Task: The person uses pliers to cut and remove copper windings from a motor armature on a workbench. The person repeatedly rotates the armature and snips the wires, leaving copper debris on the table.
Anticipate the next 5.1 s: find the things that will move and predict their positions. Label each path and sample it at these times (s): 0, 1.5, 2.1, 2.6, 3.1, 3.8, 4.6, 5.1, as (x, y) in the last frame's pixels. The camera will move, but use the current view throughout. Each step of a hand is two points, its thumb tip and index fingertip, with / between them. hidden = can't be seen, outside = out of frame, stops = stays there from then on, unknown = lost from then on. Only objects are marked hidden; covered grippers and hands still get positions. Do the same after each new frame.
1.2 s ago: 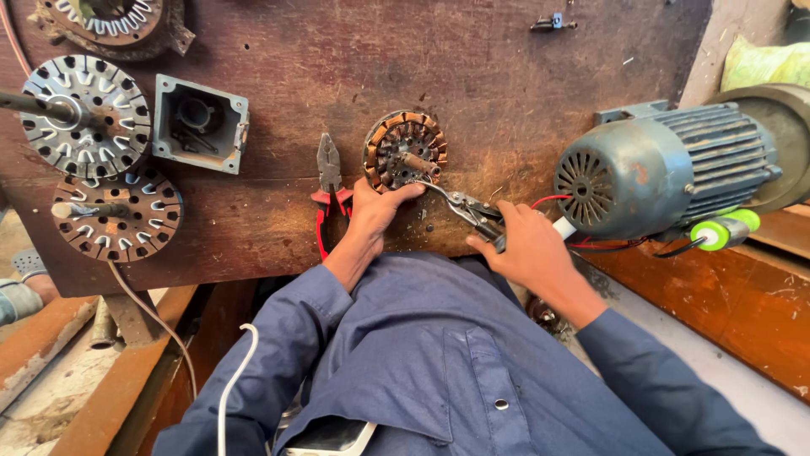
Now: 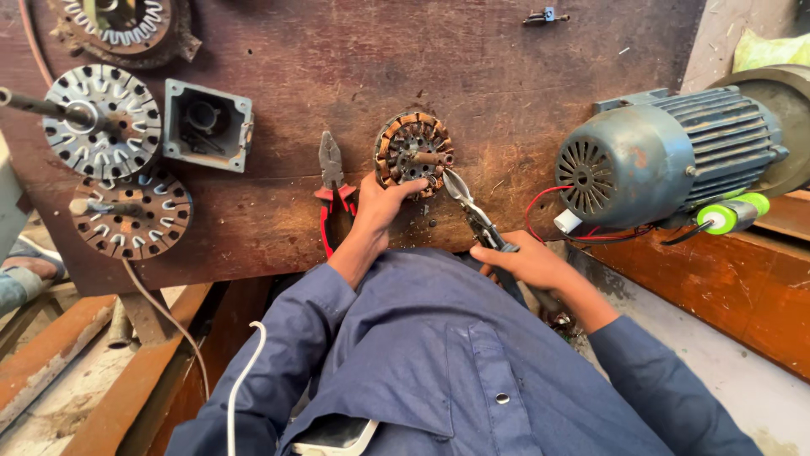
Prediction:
motor armature with copper windings: (414, 153) (416, 169) (417, 165) (414, 164) (415, 168) (416, 172) (412, 165) (407, 159)
black-handled metal cutting pliers: (478, 222) (463, 241) (459, 234) (461, 232) (457, 239) (481, 244) (466, 238) (468, 219)
left hand: (421, 182)/(417, 168) (407, 194)/(411, 186) (406, 187)/(412, 179) (402, 185)/(410, 181) (405, 186)/(412, 180) (421, 196)/(414, 171) (415, 185)/(410, 177) (412, 176)/(408, 168)
right hand: (475, 253)/(476, 259) (459, 270)/(475, 272) (458, 256)/(467, 262) (458, 266)/(476, 270) (459, 275)/(464, 271) (471, 271)/(487, 272) (459, 265)/(479, 268) (469, 254)/(501, 271)

